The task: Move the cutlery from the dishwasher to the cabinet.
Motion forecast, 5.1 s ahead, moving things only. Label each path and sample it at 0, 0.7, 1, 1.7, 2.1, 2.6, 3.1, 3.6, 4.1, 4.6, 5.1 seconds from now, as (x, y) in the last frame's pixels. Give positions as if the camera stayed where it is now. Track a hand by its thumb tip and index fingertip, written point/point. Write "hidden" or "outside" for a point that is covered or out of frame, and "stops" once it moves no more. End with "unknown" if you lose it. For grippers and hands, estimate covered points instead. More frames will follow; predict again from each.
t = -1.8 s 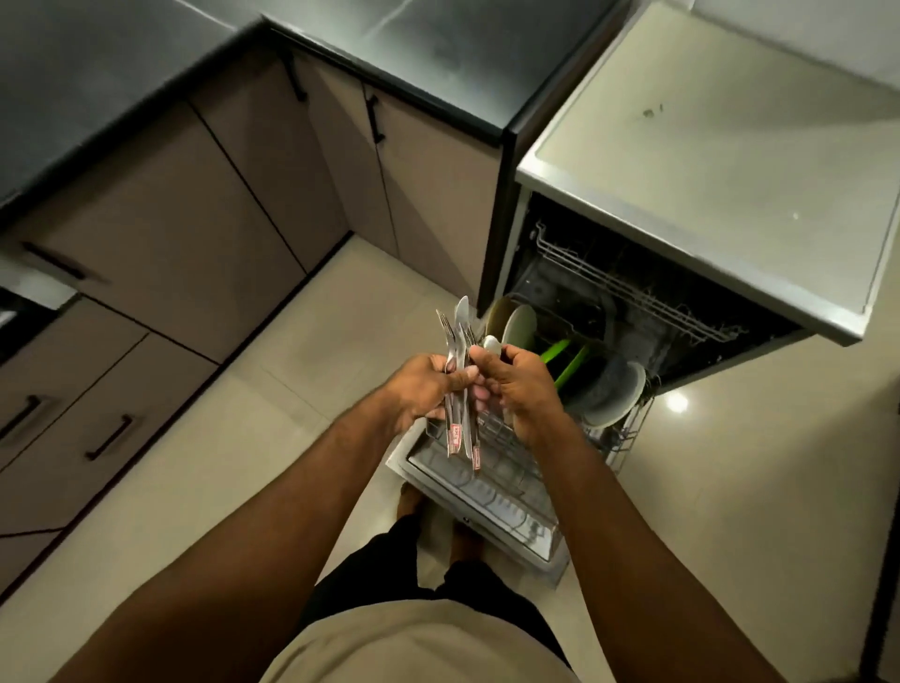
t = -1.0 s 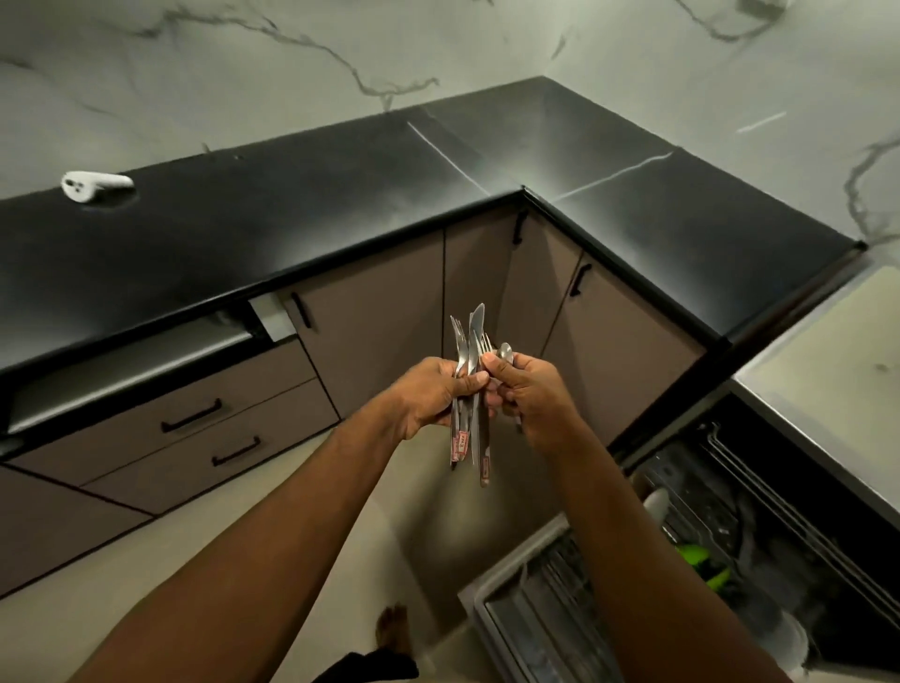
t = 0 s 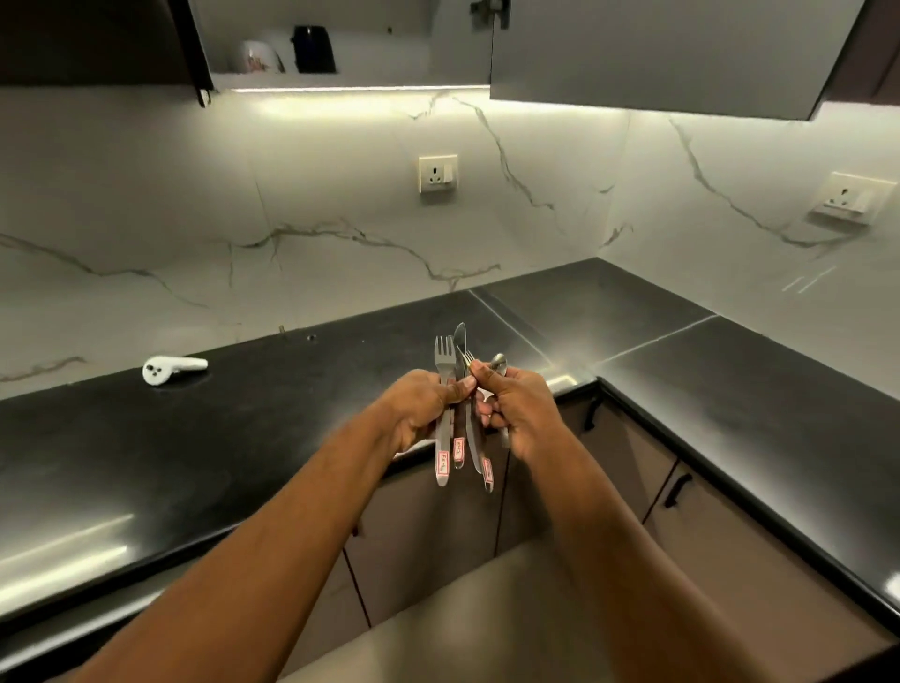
bunch of steel cutlery: (461, 406) (447, 212) (424, 97) (399, 42) (395, 59) (399, 72) (398, 76) (401, 73) (395, 74) stops
left hand: (473, 384)/(477, 400) (456, 184)/(458, 196) (429, 64)/(435, 81) (407, 21)/(409, 29) (398, 41)/(401, 49) (400, 49)/(402, 60) (398, 54)/(397, 68) (403, 52)/(405, 66) (398, 52)/(402, 65) (393, 55)/(398, 70) (389, 51)/(402, 65)
right hand: (473, 363)/(469, 377) (455, 164)/(455, 182) (428, 46)/(430, 67) (407, 16)/(412, 19) (419, 40)/(415, 42) (423, 70)/(429, 66) (427, 66)/(425, 66) (398, 35)/(402, 53) (405, 36)/(415, 45) (403, 71)/(415, 60) (402, 60)/(416, 59)

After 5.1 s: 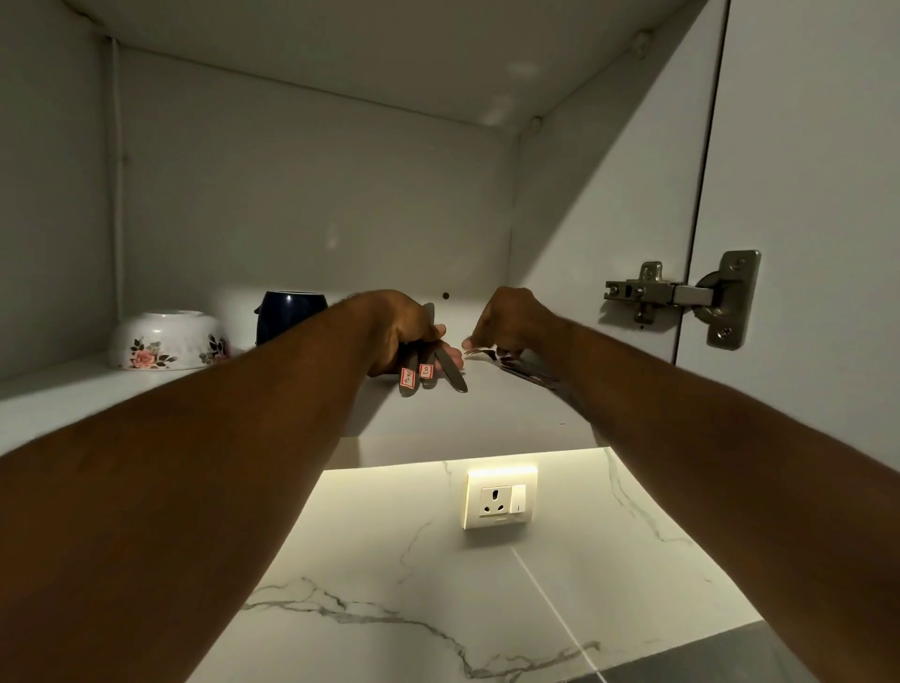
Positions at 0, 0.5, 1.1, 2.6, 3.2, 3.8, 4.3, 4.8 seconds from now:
left hand: (436, 333)/(455, 362) (443, 333)/(456, 350) (416, 330)/(431, 355) (396, 331)/(381, 351) (383, 343)/(369, 357) (377, 324)/(376, 332) (396, 361)/(400, 353) (398, 357)/(380, 372)
right hand: (459, 340)/(483, 338) (448, 314)/(444, 324) (452, 345)/(453, 351) (432, 348)/(437, 357) (425, 356)/(432, 356) (478, 312)/(471, 313) (443, 349)/(431, 349) (425, 363)/(426, 374)

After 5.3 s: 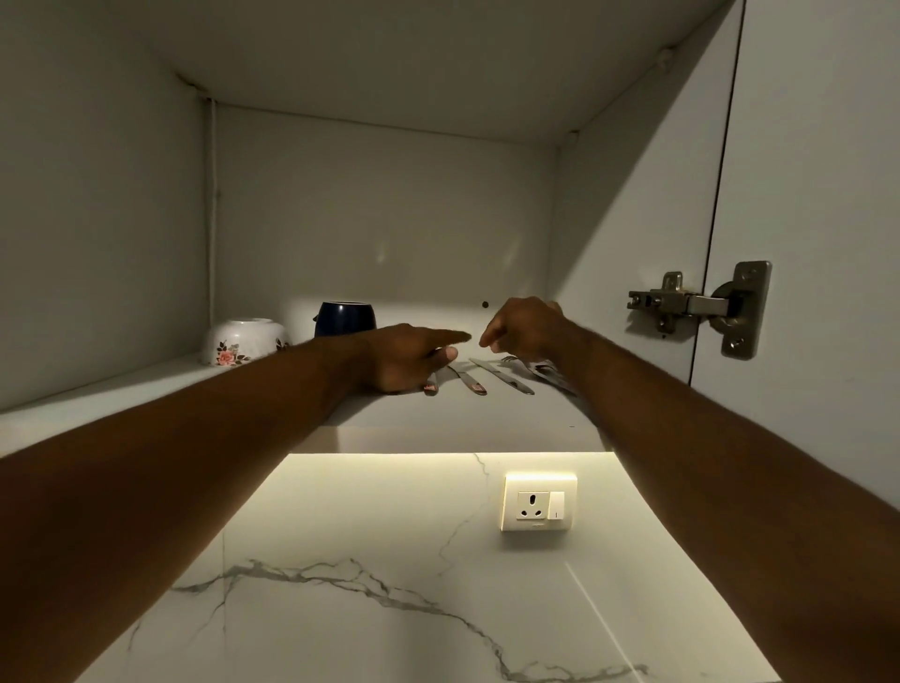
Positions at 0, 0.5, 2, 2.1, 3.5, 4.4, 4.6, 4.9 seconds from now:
left hand: (455, 346)/(468, 333) (458, 344)/(453, 348) (451, 330)/(444, 297) (445, 318)/(434, 276) unknown
right hand: (492, 344)/(479, 342) (507, 354)/(506, 350) (537, 312)/(525, 312) (526, 297)/(518, 292) unknown

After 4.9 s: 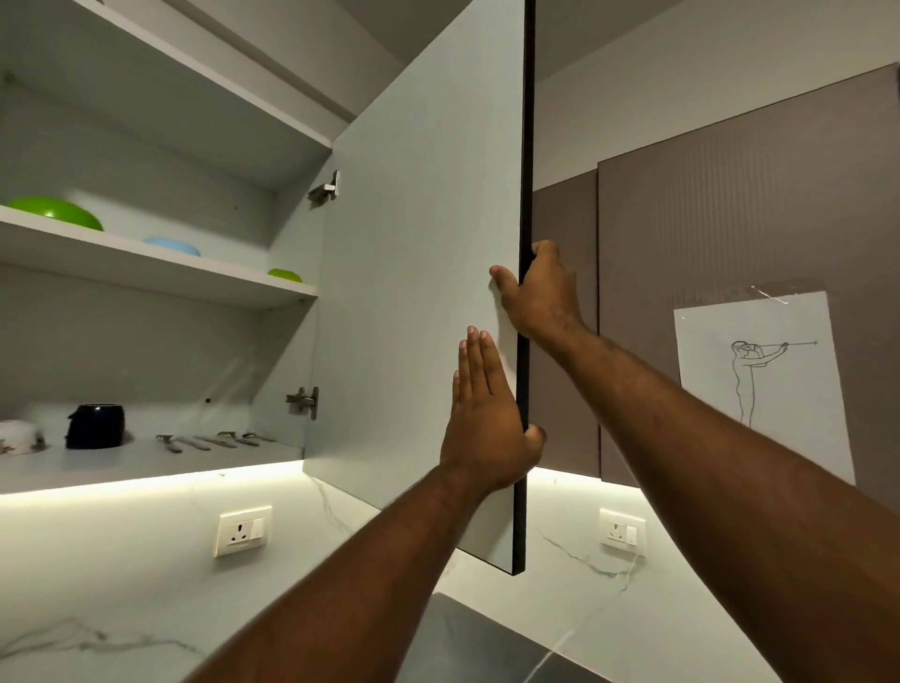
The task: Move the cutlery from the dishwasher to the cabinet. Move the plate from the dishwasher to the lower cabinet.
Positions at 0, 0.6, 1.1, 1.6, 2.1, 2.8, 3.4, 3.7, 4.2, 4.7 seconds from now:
ribbed brown cabinet door with white inside: (425, 289) (346, 283) (235, 284) (194, 280) (186, 275) (180, 287) (168, 316) (160, 326) stops
left hand: (538, 415)/(485, 331) (291, 423)/(255, 294) (53, 413)/(33, 291) outside/(16, 348) outside outside outside outside (20, 653)/outside outside
right hand: (494, 263)/(531, 244) (254, 194)/(286, 179) (97, 180)/(143, 155) (94, 301)/(133, 260) (110, 363)/(145, 319) (134, 401)/(162, 360) (135, 412)/(165, 372) (130, 448)/(166, 406) (104, 595)/(144, 534) outside

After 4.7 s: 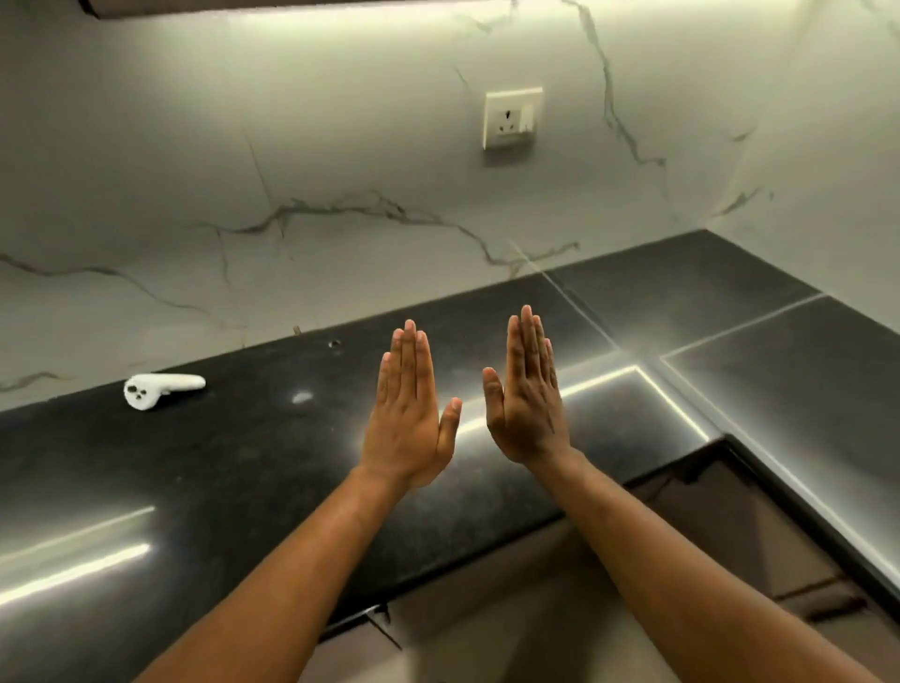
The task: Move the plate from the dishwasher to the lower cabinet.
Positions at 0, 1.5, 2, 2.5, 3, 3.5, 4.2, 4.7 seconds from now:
left hand: (457, 400)/(419, 338) (729, 641)/(732, 626) (767, 592)/(762, 599) (782, 555)/(772, 555) (789, 571)/(797, 591) outside outside outside
right hand: (488, 371)/(515, 319) outside (820, 674)/(827, 664) (843, 615)/(857, 629) (823, 642)/(830, 631) outside outside outside

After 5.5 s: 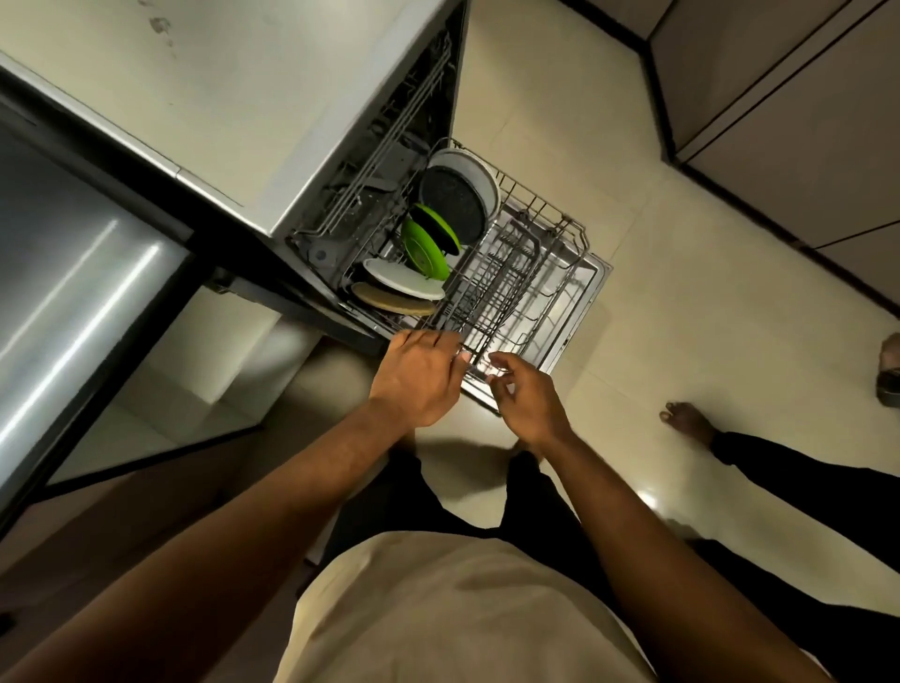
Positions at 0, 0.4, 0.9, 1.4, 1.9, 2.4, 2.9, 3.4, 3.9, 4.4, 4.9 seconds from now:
dark gray speckled plate: (453, 204) (453, 204) (453, 204) (453, 204) (453, 204) (453, 204) (453, 204) (451, 194) (468, 190) (498, 160) (536, 153)
white plate: (475, 180) (475, 180) (475, 180) (475, 180) (475, 180) (475, 180) (475, 180) (467, 174) (491, 167) (520, 125) (583, 95)
left hand: (462, 351)/(457, 340) (557, 339)/(523, 327) (643, 337)/(613, 346) (633, 247)/(618, 269) (583, 191)/(568, 217) (538, 212)/(522, 222) (499, 223)/(494, 234) (479, 210)/(467, 222) (485, 209)/(481, 213) (511, 173)/(511, 168) (553, 170)/(533, 179)
right hand: (494, 376)/(489, 355) (608, 357)/(597, 345) (709, 306)/(688, 307) (702, 212)/(683, 224) (641, 163)/(628, 172) (575, 167)/(566, 175) (508, 194)/(504, 190) (484, 197)/(481, 200) (502, 173)/(497, 177) (536, 133)/(527, 133) (615, 118)/(585, 95)

